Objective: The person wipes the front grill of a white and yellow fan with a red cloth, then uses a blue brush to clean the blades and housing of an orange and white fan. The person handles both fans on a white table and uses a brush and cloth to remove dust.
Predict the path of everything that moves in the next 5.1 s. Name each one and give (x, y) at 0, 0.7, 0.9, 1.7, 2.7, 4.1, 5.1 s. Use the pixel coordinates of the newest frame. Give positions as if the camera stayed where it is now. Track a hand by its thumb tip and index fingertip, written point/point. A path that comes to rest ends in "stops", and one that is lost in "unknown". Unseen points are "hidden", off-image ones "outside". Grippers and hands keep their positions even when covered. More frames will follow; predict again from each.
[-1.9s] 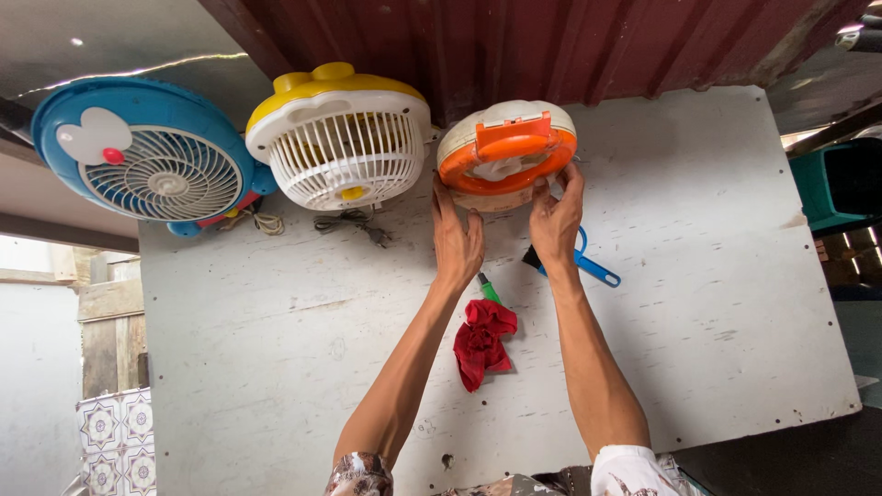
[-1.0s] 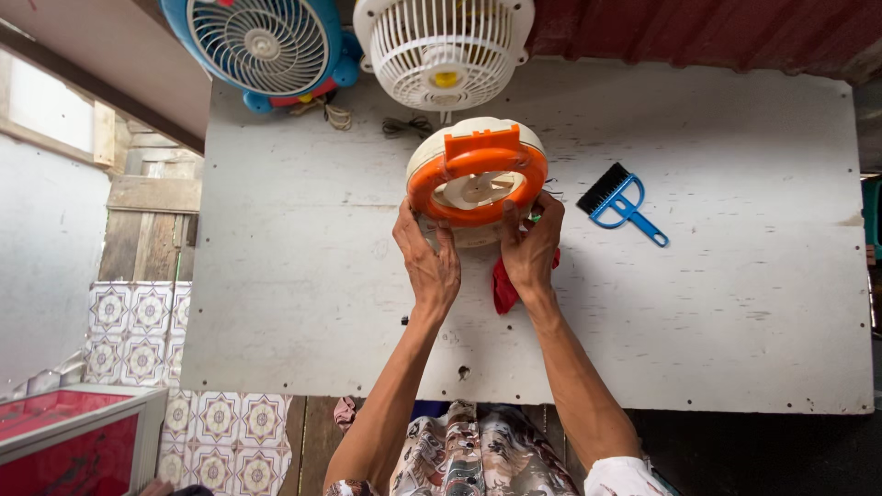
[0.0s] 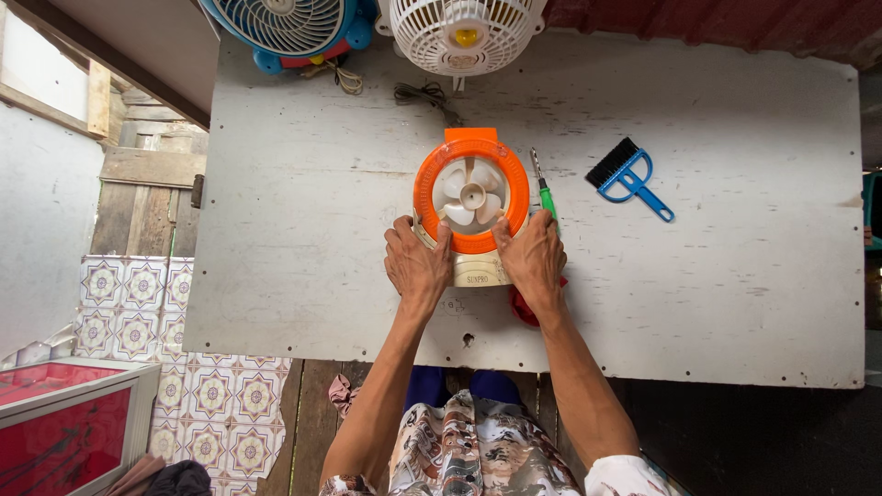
orange and white fan: (471, 208) (472, 217) (479, 220) stops
blue brush with black bristles: (627, 176) (627, 176) (627, 176) (631, 189) (535, 178) (513, 169) (515, 190)
left hand: (447, 224)/(410, 221) (473, 219)/(437, 189) (522, 206)/(500, 174) (608, 201)/(605, 168) (502, 186)/(492, 166) (480, 237)/(423, 198) (449, 230)/(420, 198)
right hand: (494, 218)/(528, 226) (507, 224)/(534, 236) (545, 214)/(556, 237) (646, 214)/(663, 196) (562, 185)/(617, 169) (512, 175)/(515, 184) (514, 195)/(519, 203)

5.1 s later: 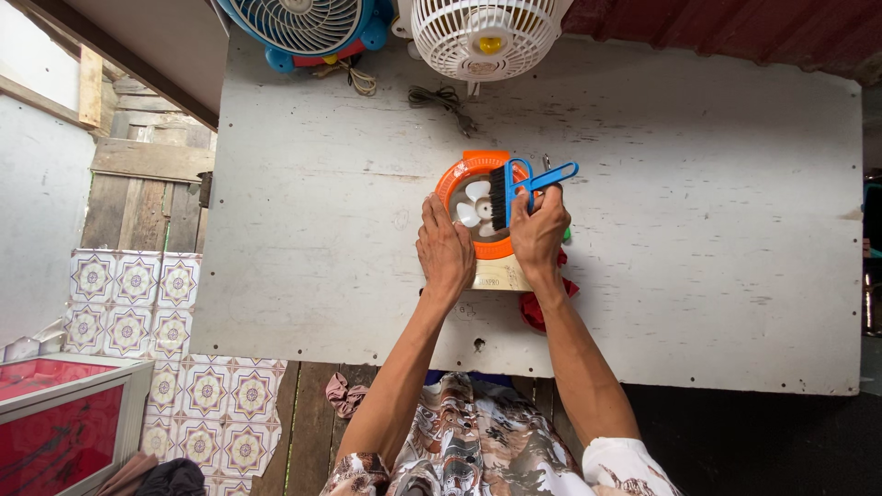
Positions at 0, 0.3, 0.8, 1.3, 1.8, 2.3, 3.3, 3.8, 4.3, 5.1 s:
blue brush with black bristles: (524, 187) (495, 187) (515, 181) (496, 188) (480, 211) (508, 215) (545, 212) (539, 192) (530, 176) (519, 186)
left hand: (460, 225)/(431, 193) (455, 221)/(428, 194) (451, 222)/(422, 203) (435, 226)/(428, 202) (442, 233)/(426, 210) (452, 230)/(425, 213) (470, 232)/(438, 206) (466, 232)/(437, 196) (465, 230)/(438, 195) (457, 228)/(433, 197)
right hand: (524, 192)/(529, 199) (501, 191)/(508, 201) (514, 183)/(518, 192) (496, 194)/(501, 206) (480, 217)/(490, 225) (510, 222)/(517, 232) (548, 217)/(553, 223) (544, 195)/(548, 203) (531, 183)/(534, 187) (516, 193)/(521, 201)

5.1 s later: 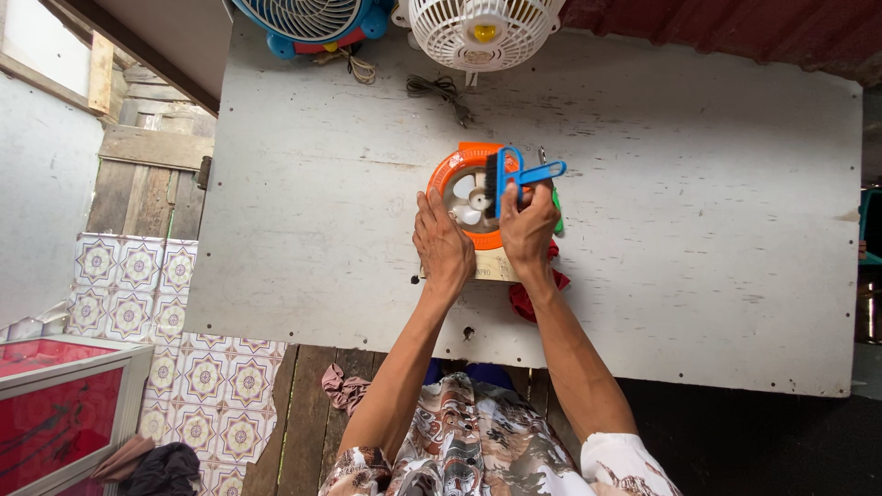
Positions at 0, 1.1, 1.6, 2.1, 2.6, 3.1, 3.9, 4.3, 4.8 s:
blue brush with black bristles: (515, 179) (475, 158) (530, 176) (551, 198) (543, 200) (506, 200) (468, 194) (460, 187) (464, 181)
left hand: (453, 220)/(429, 188) (455, 218)/(433, 189) (454, 225)/(448, 190) (466, 220)/(445, 189) (464, 227)/(443, 197) (462, 235)/(436, 206) (438, 234)/(418, 208) (434, 225)/(418, 202) (438, 212)/(421, 192)
right hand: (513, 186)/(518, 194) (480, 162)/(487, 167) (534, 179)/(538, 186) (553, 201)/(558, 207) (543, 203)/(548, 211) (512, 201)/(516, 208) (475, 200)/(480, 208) (462, 190)/(469, 198) (469, 180)/(474, 190)

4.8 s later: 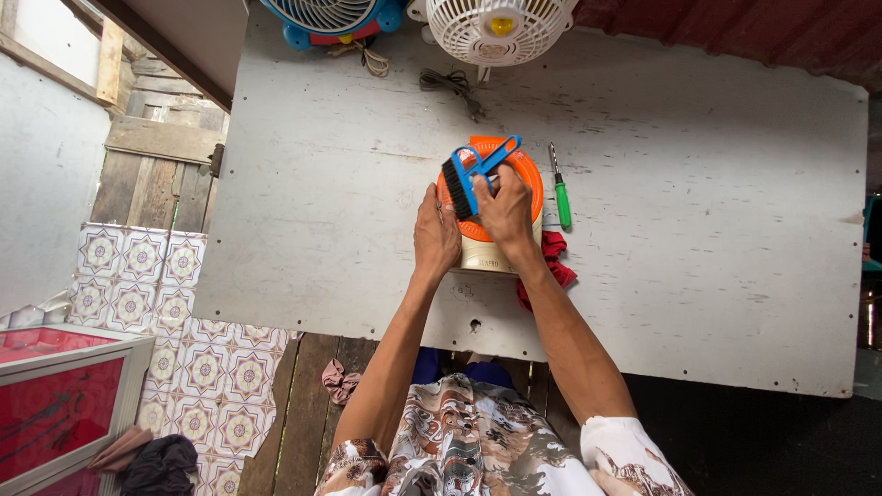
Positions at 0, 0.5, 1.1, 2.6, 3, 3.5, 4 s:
orange and white fan: (489, 204) (492, 204) (493, 196) (503, 192) stops
blue brush with black bristles: (474, 174) (513, 163) (527, 162) (556, 164) (550, 155) (584, 146) (556, 155)
left hand: (448, 204)/(430, 184) (460, 202)/(433, 175) (461, 193)/(430, 164) (465, 191)/(429, 147) (473, 196)/(438, 151) (473, 197)/(437, 148) (472, 193)/(445, 148)
right hand: (479, 173)/(484, 183) (516, 166)/(517, 174) (528, 173)/(530, 184) (557, 169)/(558, 177) (551, 162)/(557, 171) (581, 151)/(587, 149) (555, 167)/(559, 162)

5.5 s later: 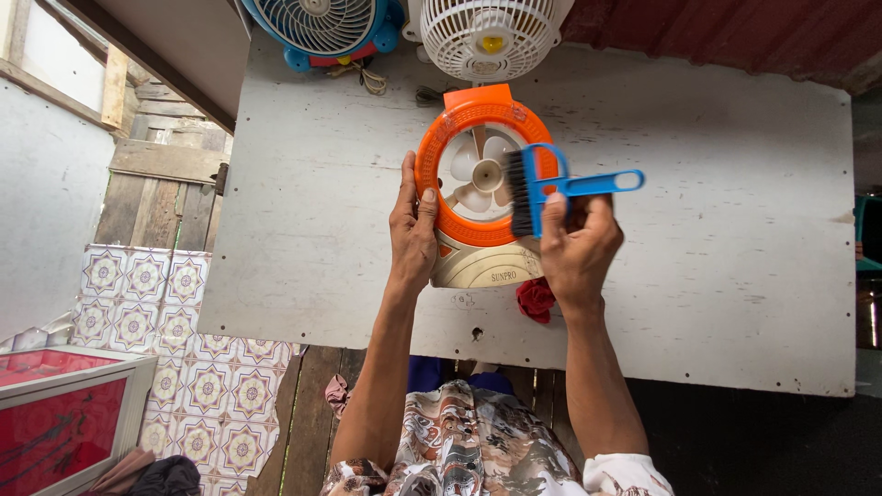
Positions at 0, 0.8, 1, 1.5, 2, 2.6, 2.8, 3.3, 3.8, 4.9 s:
orange and white fan: (487, 189) (500, 201) (501, 202) (504, 204) (503, 199) (497, 193) (496, 192) (488, 193) (493, 197) (502, 192)
blue brush with black bristles: (553, 187) (538, 163) (565, 161) (557, 164) (533, 183) (533, 200) (510, 204) (564, 196) (616, 168) (491, 187)
left hand: (430, 190)/(413, 155) (447, 196)/(432, 158) (452, 198)/(437, 162) (453, 199)/(440, 161) (447, 194)/(434, 158) (442, 187)/(427, 153) (439, 186)/(424, 153) (425, 187)/(415, 154) (428, 191)/(419, 155) (434, 184)/(427, 153)
right hand: (557, 192)/(558, 199) (541, 169)/(546, 176) (560, 168)/(564, 170) (555, 178)/(560, 174) (532, 194)/(539, 203) (533, 203)/(539, 210) (514, 216)/(517, 216) (569, 201)/(572, 199) (614, 175)/(630, 164) (496, 195)/(503, 195)

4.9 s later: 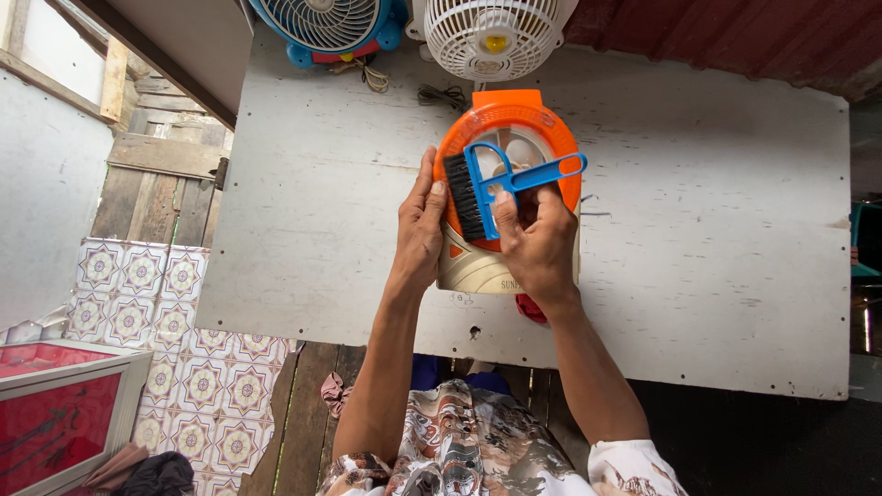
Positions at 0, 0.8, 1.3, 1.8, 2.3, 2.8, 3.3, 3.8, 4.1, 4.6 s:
orange and white fan: (507, 192) (475, 165) (460, 162) (449, 159) (443, 160) (447, 159) (444, 156) (450, 152) (458, 151) (463, 150)
blue brush with black bristles: (498, 186) (528, 204) (560, 173) (589, 149) (575, 148) (545, 159) (565, 153) (584, 156) (537, 177) (546, 184)
left hand: (439, 182)/(433, 152) (411, 180)/(393, 154) (396, 184)/(381, 157) (383, 183)/(371, 157) (378, 186)/(369, 157) (381, 183)/(372, 153) (376, 182)/(366, 154) (384, 178)/(366, 151) (394, 174)/(373, 148) (401, 170)/(378, 145)
right hand: (502, 194)/(509, 194) (530, 213)/(536, 215) (565, 173)/(565, 185) (593, 155)/(602, 136) (585, 154)/(585, 130) (558, 161)/(554, 144) (579, 153)/(576, 135) (590, 163)/(596, 142) (544, 177)/(540, 174) (548, 195)/(553, 184)

